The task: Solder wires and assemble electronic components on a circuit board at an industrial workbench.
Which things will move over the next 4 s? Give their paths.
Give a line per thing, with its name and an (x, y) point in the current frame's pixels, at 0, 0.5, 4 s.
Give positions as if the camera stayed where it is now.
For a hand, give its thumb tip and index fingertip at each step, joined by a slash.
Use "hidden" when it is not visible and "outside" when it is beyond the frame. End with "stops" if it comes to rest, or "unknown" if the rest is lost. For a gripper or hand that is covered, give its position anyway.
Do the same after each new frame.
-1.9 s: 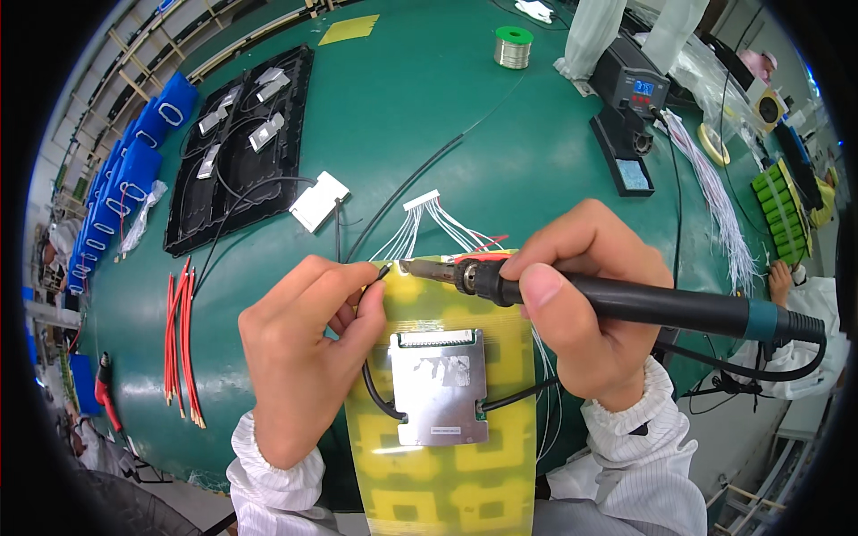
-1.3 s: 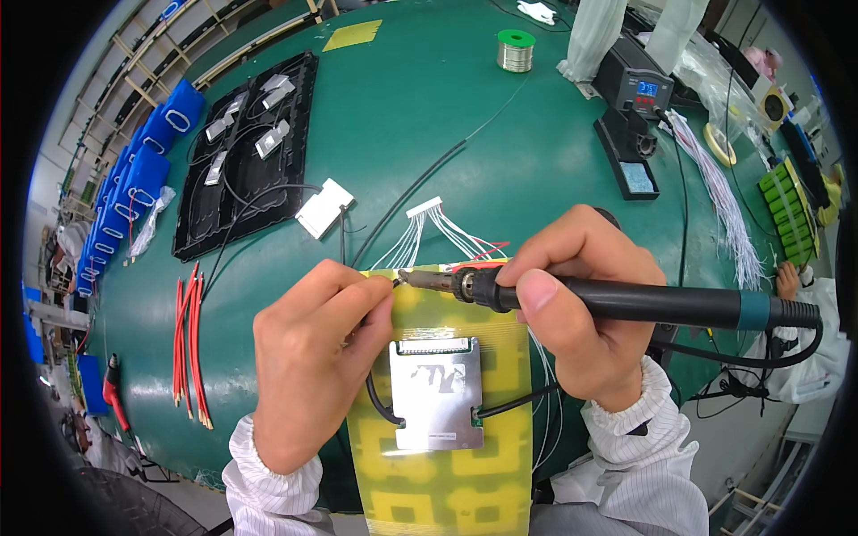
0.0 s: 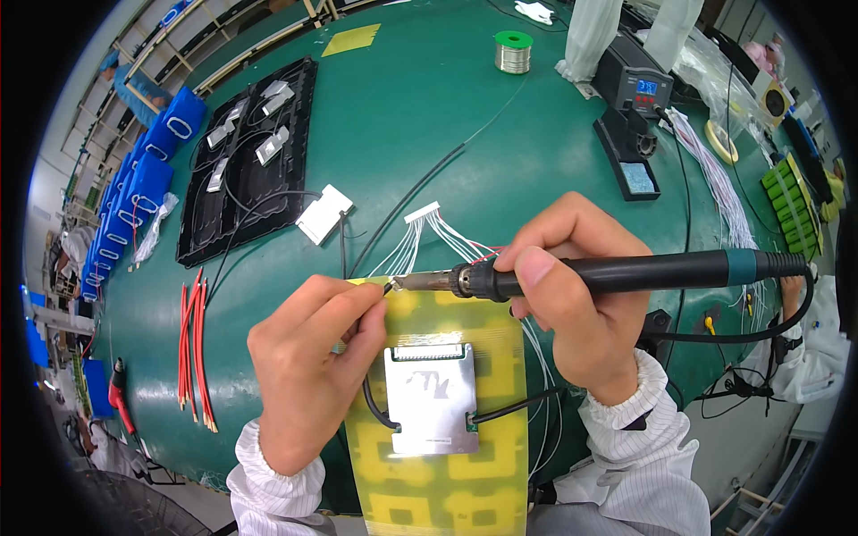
black soldering iron: (603, 275) (607, 279) (594, 339)
right hand: (529, 255)/(524, 267) (528, 263)/(519, 269) (505, 304)/(518, 303)

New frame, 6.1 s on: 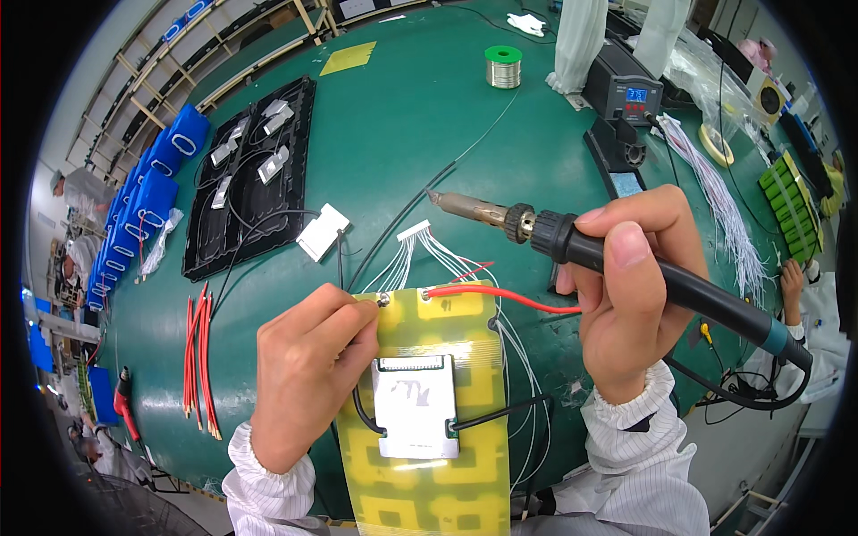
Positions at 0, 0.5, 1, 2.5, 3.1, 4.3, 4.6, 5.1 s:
black soldering iron: (623, 265) (629, 267) (627, 263) (647, 161) (641, 169) stops
yellow and green battery pack with circuit board and wires: (422, 418) (422, 418) (422, 418) (420, 417) (420, 407) (426, 435) stops
long thin black tube: (374, 249) (374, 249) (374, 249) (374, 249) (374, 249) (265, 291) (262, 209) (262, 209)
left hand: (360, 323)/(365, 313) (360, 323)/(363, 315) (359, 323)/(363, 315) (367, 321)/(352, 275) (350, 308)/(335, 272) (210, 445)/(225, 446) (173, 389)/(158, 380) (348, 506)/(340, 484)
right hand: (624, 232)/(597, 224) (621, 235)/(603, 225) (625, 229)/(599, 220) (639, 160)/(640, 146) (530, 327)/(537, 303) (620, 451)/(612, 442) (611, 467)/(602, 452) (543, 324)/(539, 270)

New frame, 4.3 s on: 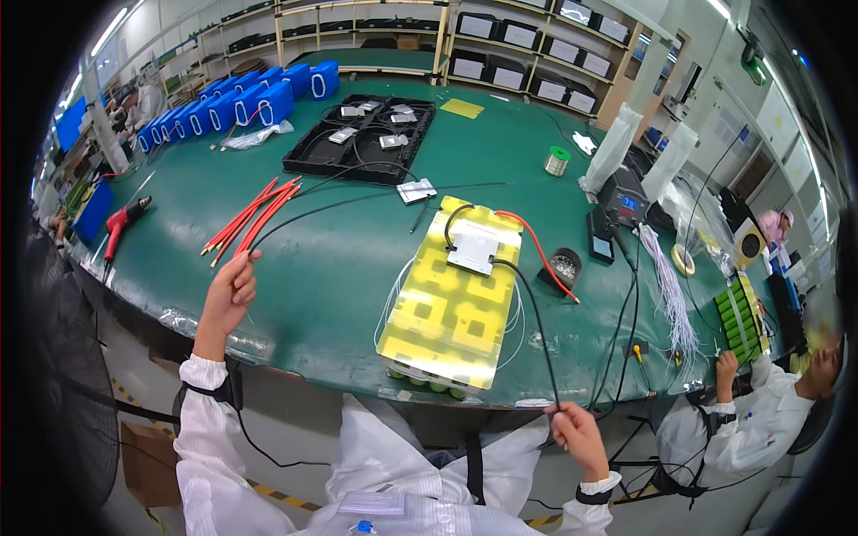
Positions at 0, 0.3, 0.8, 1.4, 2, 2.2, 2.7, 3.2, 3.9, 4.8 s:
yellow and green battery pack with circuit board and wires: (453, 295) (453, 295) (453, 295) (458, 307) (446, 304) (445, 298) (429, 297) (431, 287) stops
long thin black tube: (362, 198) (380, 157) stops
left hand: (248, 258)/(259, 268) (231, 216)/(223, 201) (349, 346)/(341, 341) (371, 398)/(386, 406) (387, 386)/(405, 405) (362, 349)/(379, 380) (376, 228)/(329, 257) (437, 375)/(427, 360) (465, 398)/(466, 394) (325, 379)/(318, 376)
right hand: (561, 411)/(555, 405) (553, 420)/(546, 408) (536, 256)/(539, 240) (517, 261)/(519, 257) (487, 249)/(493, 242) (500, 261)/(507, 256) (466, 396)/(506, 356) (491, 398)/(506, 377) (535, 379)/(529, 373) (527, 369)/(516, 365)

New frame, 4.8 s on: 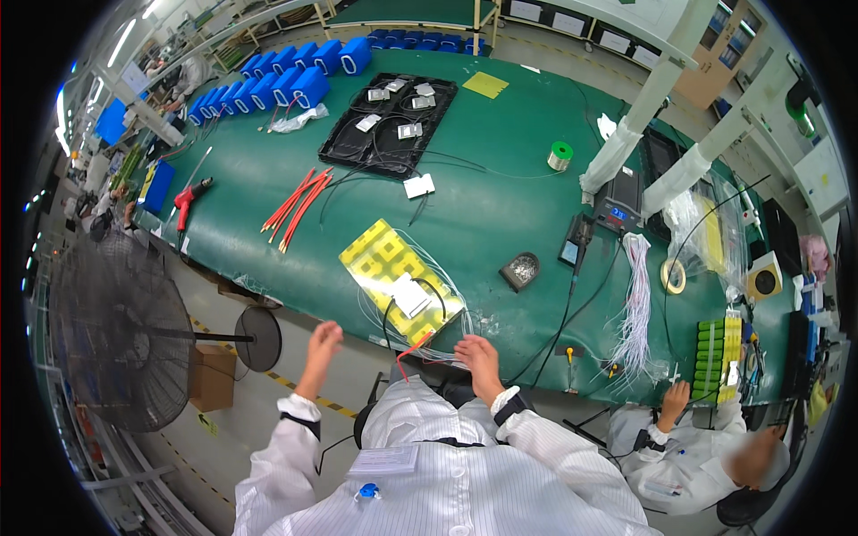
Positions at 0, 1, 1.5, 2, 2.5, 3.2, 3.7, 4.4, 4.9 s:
yellow and green battery pack with circuit board and wires: (401, 284) (406, 304) (408, 305) (405, 303) (413, 307) (398, 298) (396, 328) (412, 358) (446, 413)
left hand: (337, 330)/(336, 324) (383, 243)/(393, 266) (388, 228)/(390, 255) (388, 230)/(384, 247) (404, 233)/(395, 253) (389, 219)/(392, 248) (403, 257)/(406, 269) (471, 329)/(467, 339) (495, 406)/(489, 408)
right hand: (469, 343)/(466, 338) (453, 360)/(439, 352) (442, 367)/(442, 360) (424, 360)/(424, 354) (438, 361)/(429, 363) (442, 348)/(419, 345) (434, 378)/(420, 363) (442, 353)/(438, 344) (473, 399)/(460, 383)

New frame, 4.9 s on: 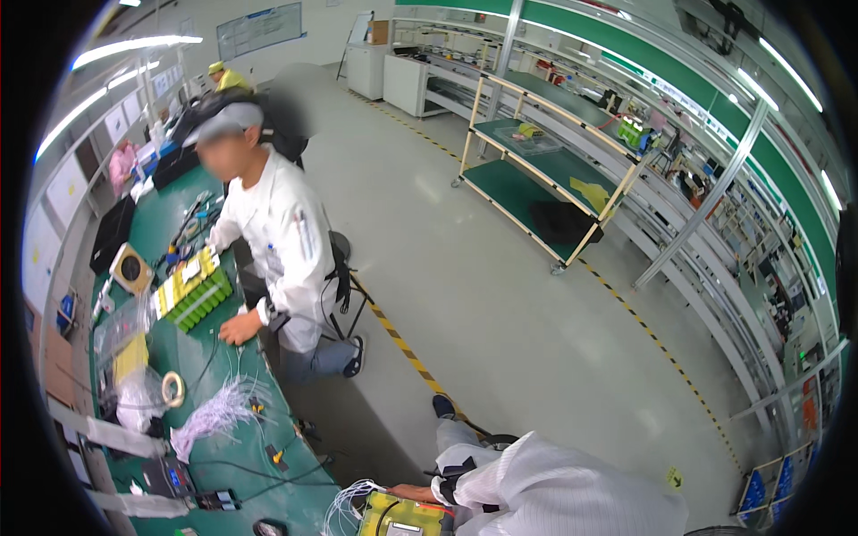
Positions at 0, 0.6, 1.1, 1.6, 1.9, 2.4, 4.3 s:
yellow and green battery pack with circuit board and wires: (402, 520) (477, 285) (525, 141) (570, 96) (580, 92) (581, 98) (589, 115)
left hand: (363, 488)/(372, 484) (435, 256)/(434, 260) (497, 120)/(497, 121) (563, 79)/(566, 85) (580, 83)/(583, 90) (592, 101)/(594, 108) (586, 126)/(596, 123)
right hand: (382, 493)/(385, 507) (491, 289)/(474, 300) (548, 186)/(531, 186) (577, 142)/(566, 137) (585, 132)/(578, 128) (575, 123)/(575, 120) (567, 112)/(580, 126)

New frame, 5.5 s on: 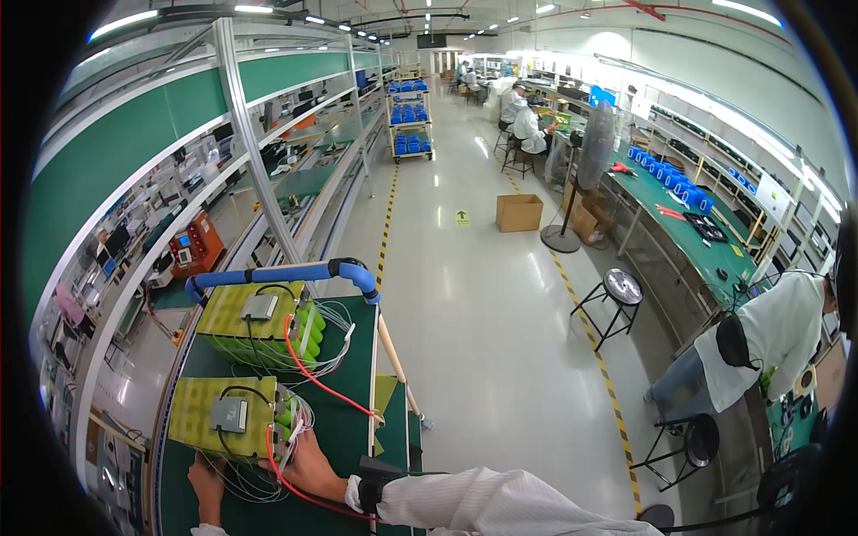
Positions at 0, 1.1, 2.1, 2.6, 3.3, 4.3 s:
left hand: (221, 463)/(207, 452) (320, 483)/(297, 478) (499, 428)/(495, 425) (577, 366)/(574, 369) (596, 327)/(594, 331) (540, 266)/(541, 272)
right hand: (267, 457)/(284, 409) (603, 465)/(598, 467) (606, 436)/(603, 436) (579, 473)/(575, 476) (618, 401)/(615, 404) (620, 315)/(620, 321)

